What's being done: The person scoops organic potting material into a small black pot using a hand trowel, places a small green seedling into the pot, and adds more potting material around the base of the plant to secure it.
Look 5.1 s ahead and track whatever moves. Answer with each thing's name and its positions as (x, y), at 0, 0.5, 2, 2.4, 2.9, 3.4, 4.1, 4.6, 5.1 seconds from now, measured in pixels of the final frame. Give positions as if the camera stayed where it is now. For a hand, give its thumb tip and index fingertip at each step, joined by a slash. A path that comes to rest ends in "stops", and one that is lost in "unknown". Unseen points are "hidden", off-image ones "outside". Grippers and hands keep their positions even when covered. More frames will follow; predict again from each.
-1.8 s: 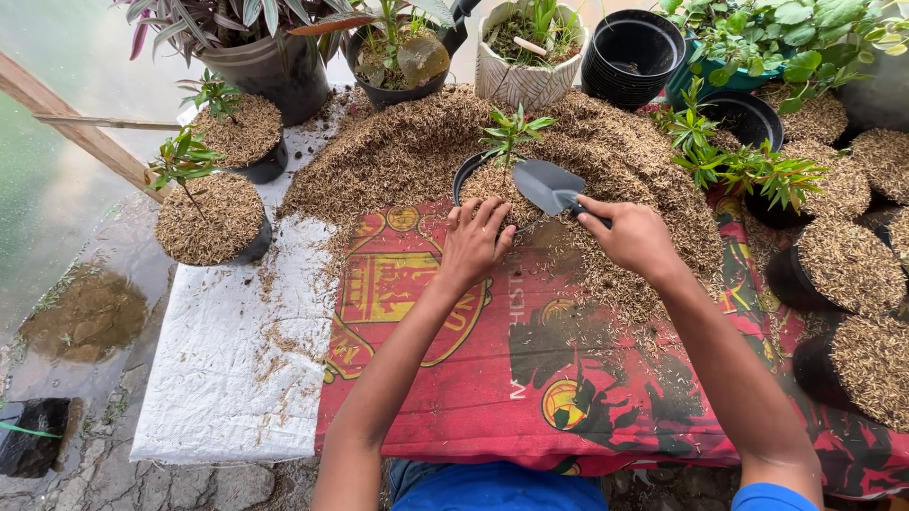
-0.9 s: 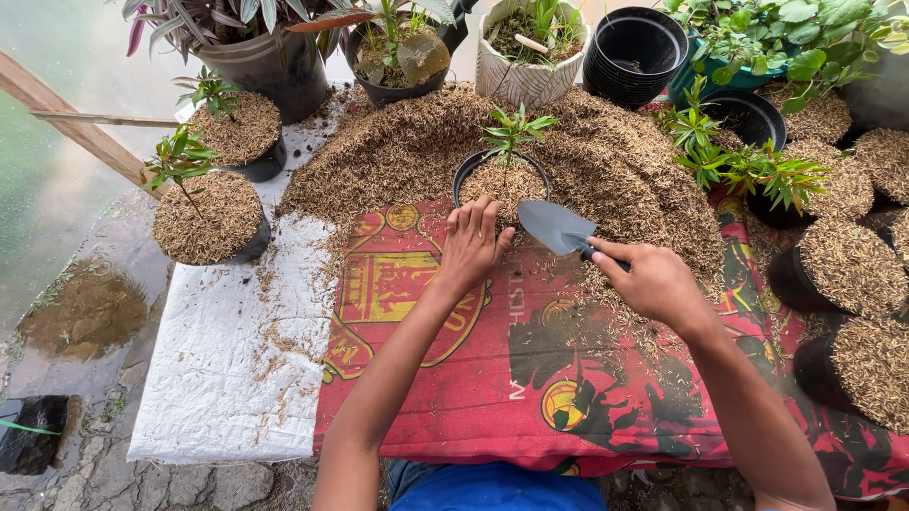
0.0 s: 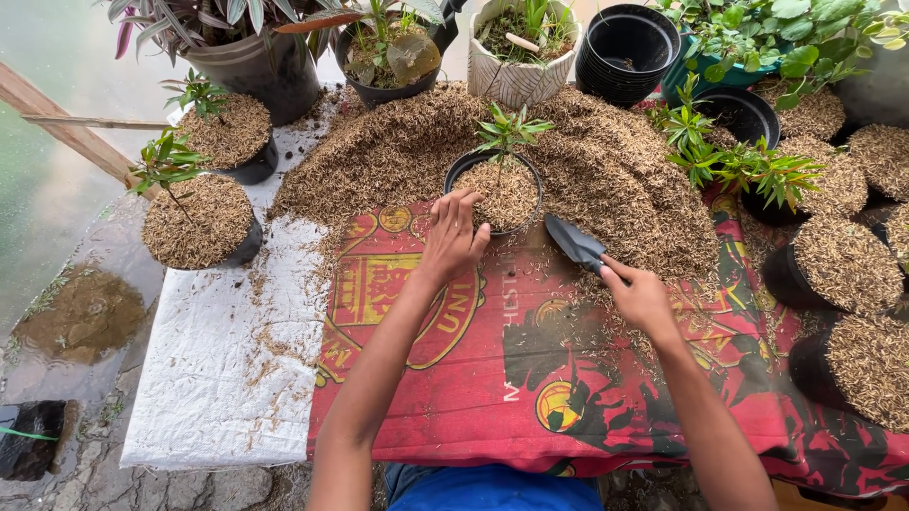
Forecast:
gray hand trowel with black handle: (582, 248) (551, 215) (536, 186) (545, 185) (529, 186) (539, 209) (540, 229) (554, 206) (554, 185)
left hand: (486, 224)/(483, 198) (490, 227)/(489, 206) (504, 235)/(507, 227) (499, 231)/(508, 227) (502, 232)/(508, 228) (505, 235)/(503, 224) (509, 242)/(493, 196) (505, 237)/(500, 200) (506, 238)/(503, 195)
right hand: (602, 279)/(599, 265) (567, 239)/(564, 222) (555, 230)/(551, 208) (573, 217)/(563, 199) (549, 230)/(543, 207) (554, 256)/(550, 230) (567, 272)/(558, 249) (580, 247)/(574, 224) (578, 232)/(573, 209)

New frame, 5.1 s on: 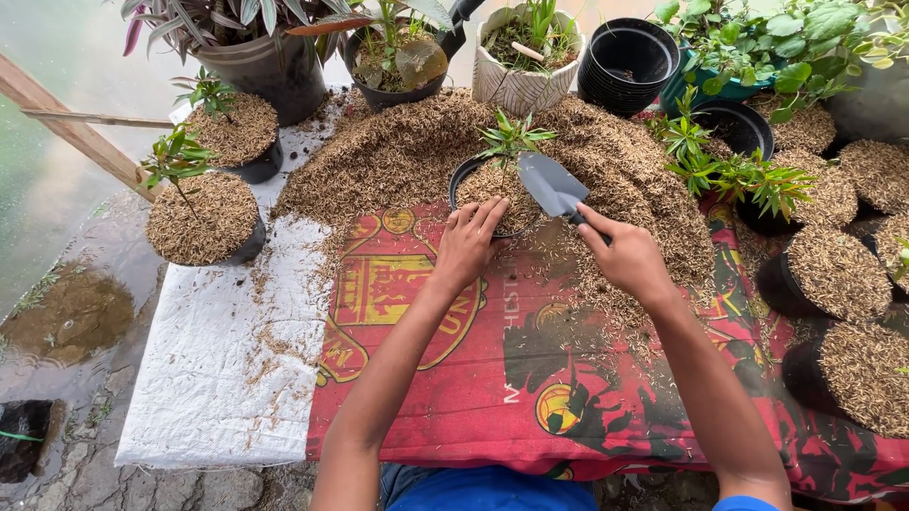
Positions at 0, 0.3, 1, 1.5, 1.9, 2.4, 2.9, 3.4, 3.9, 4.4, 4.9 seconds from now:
gray hand trowel with black handle: (558, 192) (543, 199) (548, 210) (548, 233) (603, 246) (555, 227) (564, 212) (560, 192) (553, 189) (546, 186) (536, 189)
left hand: (508, 244)/(506, 201) (508, 244)/(506, 203) (490, 239)/(504, 202) (520, 248)/(501, 200) (519, 239)/(501, 208) (508, 237)/(500, 233) (492, 235)/(491, 234) (496, 237)/(490, 237) stops
right hand: (581, 238)/(576, 216) (566, 237)/(558, 216) (575, 254)/(563, 231) (579, 274)/(570, 251) (625, 290)/(621, 269) (567, 258)/(563, 243) (578, 246)/(576, 229) (574, 231)/(571, 210) (572, 234)/(567, 212) (570, 227)/(560, 206) (558, 232)/(549, 211)

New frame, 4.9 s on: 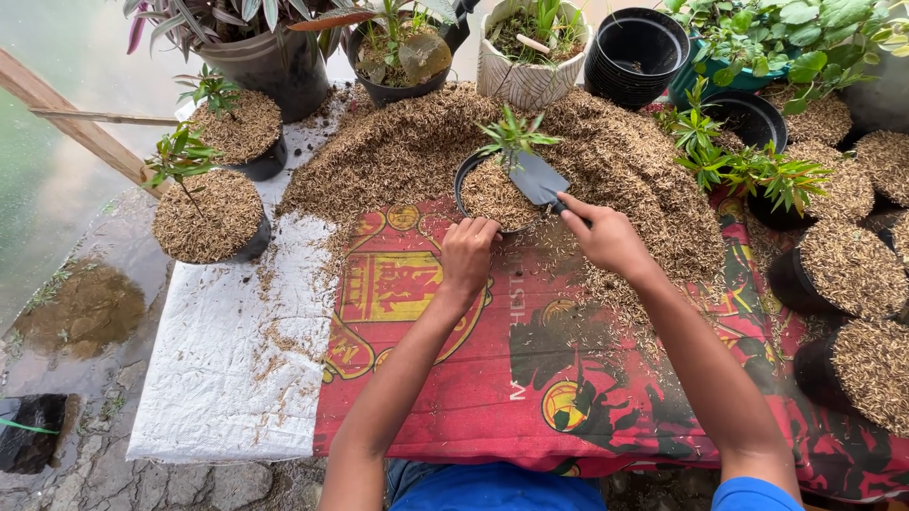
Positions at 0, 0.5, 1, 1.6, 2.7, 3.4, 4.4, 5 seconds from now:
gray hand trowel with black handle: (543, 185) (543, 194) (541, 183) (549, 207) (595, 265) (551, 218) (555, 204) (538, 192)
left hand: (504, 235)/(495, 234) (505, 236)/(496, 234) (505, 234)/(497, 233) (506, 235)/(499, 233) (503, 232)/(497, 229) (506, 236)/(497, 226) (485, 230)/(478, 220) (492, 235)/(492, 228)
right hand: (565, 228)/(555, 207) (557, 248)/(552, 225) (564, 222)/(555, 200) (566, 257)/(559, 231) (620, 302)/(621, 285) (559, 241)/(559, 225) (574, 240)/(573, 216) (557, 238)/(550, 214)

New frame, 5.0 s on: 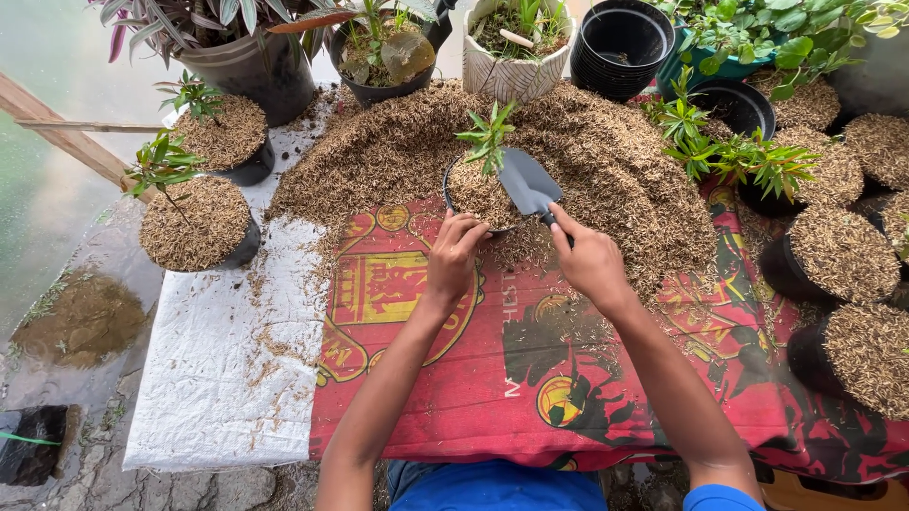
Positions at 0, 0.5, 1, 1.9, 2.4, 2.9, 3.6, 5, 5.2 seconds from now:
gray hand trowel with black handle: (533, 189) (541, 179) (548, 193) (570, 293) (588, 244) (559, 215) (580, 200) (535, 187) (533, 185)
left hand: (488, 233)/(487, 226) (488, 234)/(488, 226) (493, 232)/(491, 224) (514, 234)/(511, 225) (476, 228)/(473, 219) (474, 228)/(475, 221) (501, 236)/(506, 231) stops
right hand: (552, 235)/(545, 211) (564, 228)/(557, 204) (576, 217)/(561, 198) (614, 323)/(599, 304) (610, 281)/(609, 262) (568, 240)/(570, 221) (600, 240)/(602, 216) (553, 222)/(547, 200) (554, 226)/(548, 205)

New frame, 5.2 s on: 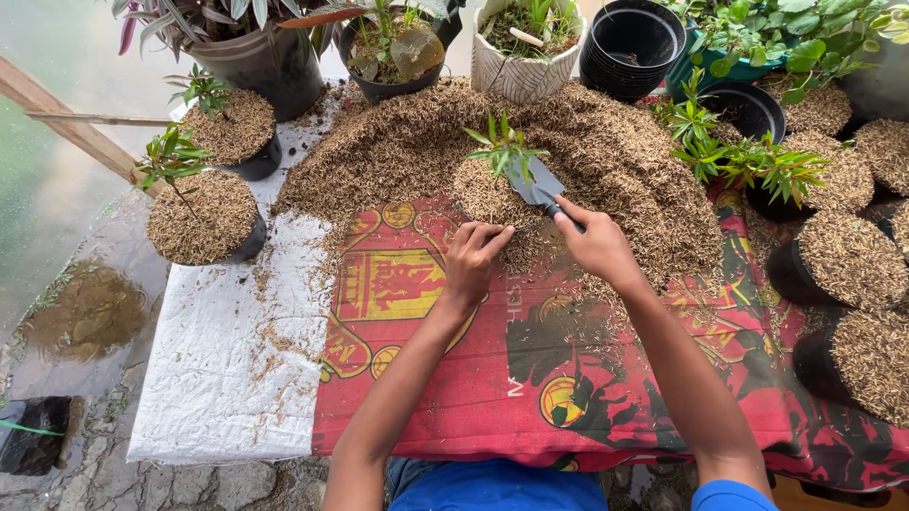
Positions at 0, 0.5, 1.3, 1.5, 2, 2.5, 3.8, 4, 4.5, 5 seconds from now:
gray hand trowel with black handle: (538, 186) (542, 198) (603, 254) (564, 304) (569, 237) (550, 202) (545, 185) (559, 166) (554, 180) (563, 201)
left hand: (499, 238)/(511, 231) (500, 238)/(514, 232) (472, 230)/(466, 219) (474, 228)/(471, 222) (476, 226)/(475, 222) (479, 229)/(481, 226) (477, 230)/(489, 223) stops
right hand: (558, 228)/(553, 206) (558, 243)/(555, 219) (631, 300)/(626, 279) (607, 332)/(596, 316) (590, 274)/(589, 257) (553, 230)/(554, 215) (567, 217)/(557, 199) (586, 197)/(574, 180) (583, 200)/(569, 183) (594, 242)/(584, 219)

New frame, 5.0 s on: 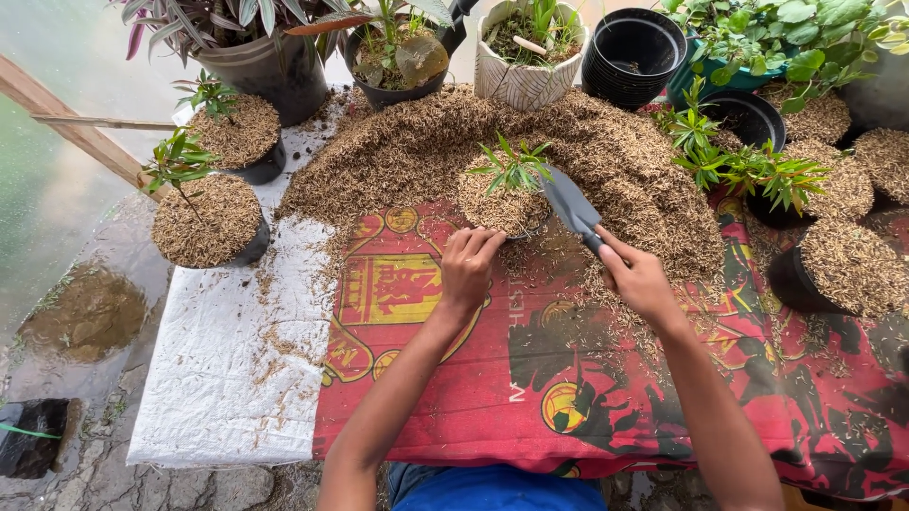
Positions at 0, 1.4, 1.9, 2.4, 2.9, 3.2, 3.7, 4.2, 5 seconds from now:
gray hand trowel with black handle: (575, 210) (608, 248) (569, 195) (553, 208) (546, 193) (553, 192) (538, 181) (557, 201) (543, 240)
left hand: (490, 240)/(502, 236) (494, 236)/(494, 230) (503, 239)/(507, 233) (505, 240)/(508, 236) (506, 236)/(508, 235) (508, 236)/(509, 234) (507, 235)/(508, 234) (508, 236)/(510, 233) (504, 237)/(489, 200)
right hand: (606, 251)/(596, 228) (631, 285)/(631, 267) (587, 242)/(585, 220) (573, 254)/(567, 227) (565, 230)/(560, 208) (576, 221)/(565, 208) (566, 203)/(555, 189) (571, 248)/(567, 223) (562, 297)/(558, 266)

